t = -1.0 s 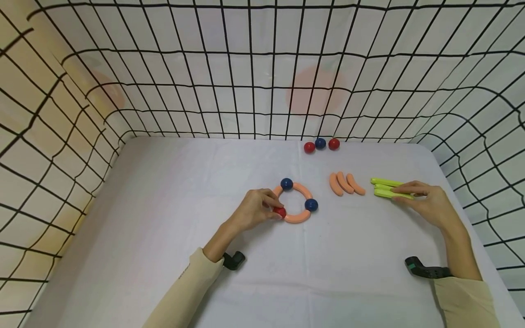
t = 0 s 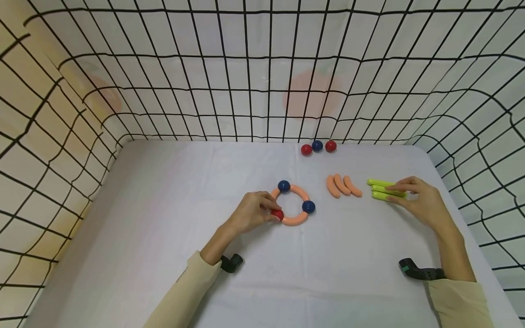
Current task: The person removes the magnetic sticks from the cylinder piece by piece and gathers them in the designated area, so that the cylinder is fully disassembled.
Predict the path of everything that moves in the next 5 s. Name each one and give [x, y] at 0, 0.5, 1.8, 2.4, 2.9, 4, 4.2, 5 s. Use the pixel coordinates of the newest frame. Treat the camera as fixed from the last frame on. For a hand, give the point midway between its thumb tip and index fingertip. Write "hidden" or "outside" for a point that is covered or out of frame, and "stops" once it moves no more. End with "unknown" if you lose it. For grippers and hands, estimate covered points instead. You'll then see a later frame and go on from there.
left hand: [284, 215] [283, 216] [285, 216] [282, 216] [283, 216] [276, 209] stops
right hand: [389, 194] [340, 191] [292, 222] [296, 222] [301, 221] [287, 217] [283, 217] [277, 218]

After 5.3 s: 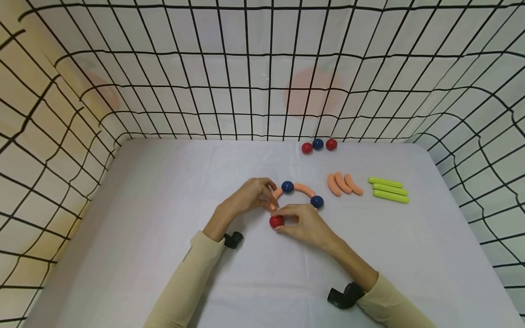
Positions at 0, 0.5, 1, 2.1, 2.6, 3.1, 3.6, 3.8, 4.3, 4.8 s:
red ball: [276, 221] [281, 216] [282, 212] [304, 162] [297, 154] [296, 149] stops
blue ball: [287, 187] [286, 188] [284, 188] [275, 192] [263, 195] stops
blue ball: [317, 202] [317, 202] [315, 198] [307, 202] [295, 204] stops
peach curved stick: [301, 217] [301, 217] hidden [299, 220] [287, 222] stops
peach curved stick: [276, 197] [274, 197] [272, 198] [263, 202] [251, 206] stops
peach curved stick: [305, 190] [303, 189] [302, 190] [293, 191] [281, 193] stops
left hand: [279, 207] [278, 208] [276, 209] [266, 212] [255, 217] stops
right hand: [278, 222] [283, 218] [284, 215] [306, 160] [301, 153] [299, 147] [300, 144] [300, 144] [299, 146] [303, 148]

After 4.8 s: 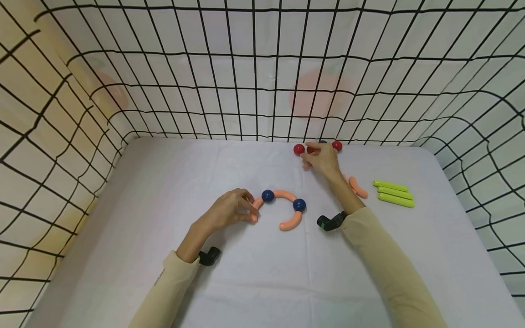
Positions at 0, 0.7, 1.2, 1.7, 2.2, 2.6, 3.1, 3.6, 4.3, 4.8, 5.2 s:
blue ball: [267, 196] [267, 196] [264, 206] [261, 216] [264, 233] [264, 235] [274, 235] [277, 234] [277, 238] stops
blue ball: [299, 205] [299, 205] [298, 205] [292, 203] [285, 206] [283, 207] [274, 201] [270, 201] stops
peach curved stick: [292, 223] [292, 223] [292, 223] [296, 223] [298, 219] [297, 218] [291, 200] [286, 196] [282, 185] [267, 179] [261, 181]
peach curved stick: [255, 207] [254, 217] [254, 217] [258, 235] [274, 254] [275, 255] [293, 247] [297, 242] stops
peach curved stick: [285, 194] [285, 194] [279, 202] [273, 210] [266, 218] [266, 219] [265, 219] [265, 219] [265, 223] stops
left hand: [259, 218] [289, 201] [303, 206] [295, 202] [286, 206] [288, 207] [280, 202] [276, 201] [275, 204] stops
right hand: [308, 149] [315, 189] [307, 216] [301, 218] [299, 217] [299, 217] [297, 199] [290, 196] [286, 182] [276, 175] [266, 177]

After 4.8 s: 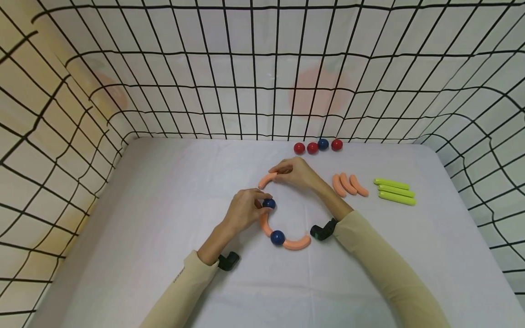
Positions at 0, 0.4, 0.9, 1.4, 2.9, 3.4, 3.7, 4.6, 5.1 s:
peach curved stick: [298, 244] [297, 244] [297, 244] [298, 244] [295, 241] [304, 229] [313, 203] [327, 188] [328, 189]
left hand: [275, 204] [275, 204] [275, 204] [274, 203] [284, 239] stops
right hand: [276, 174] [266, 176] [267, 174] [289, 188] [302, 240] [311, 228] [320, 205] [334, 192] [333, 192]

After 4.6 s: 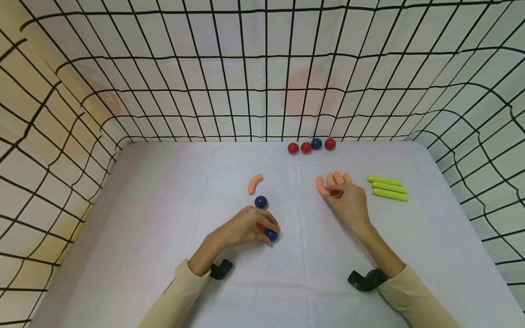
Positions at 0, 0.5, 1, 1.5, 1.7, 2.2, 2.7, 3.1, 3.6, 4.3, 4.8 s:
blue ball: [261, 202] [261, 202] [264, 202] [272, 202] [274, 202] [281, 202] [283, 200] [282, 198] [288, 190] [283, 155] [278, 151]
peach curved stick: [260, 223] [260, 223] [262, 219] [264, 214] [266, 214] [268, 214] [270, 211] [269, 209] [265, 209] stops
left hand: [279, 238] [279, 239] [279, 239] [281, 240] [281, 240] [273, 210] [276, 206] [277, 203] [274, 202] stops
right hand: [329, 190] [328, 190] [319, 186] [275, 200] [275, 202] [282, 202] [283, 200] [283, 199] [286, 191] [285, 154] [282, 150]

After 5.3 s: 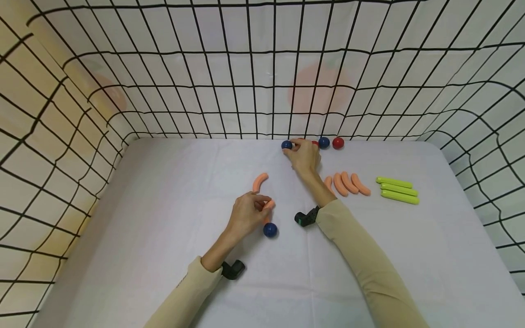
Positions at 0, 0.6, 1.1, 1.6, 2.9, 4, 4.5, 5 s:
blue ball: [270, 230] [270, 230] [271, 228] [270, 228] [289, 218] [291, 211] [289, 181] [274, 154]
peach curved stick: [268, 210] [268, 209] [268, 209] [268, 210] [274, 214] [275, 218] [272, 215] [272, 214]
left hand: [276, 203] [276, 202] [275, 202] [276, 202] [278, 212] [282, 216] [279, 212] [278, 213]
right hand: [290, 143] [292, 143] [292, 165] [282, 218] [290, 219] [293, 209] [292, 179] [279, 152]

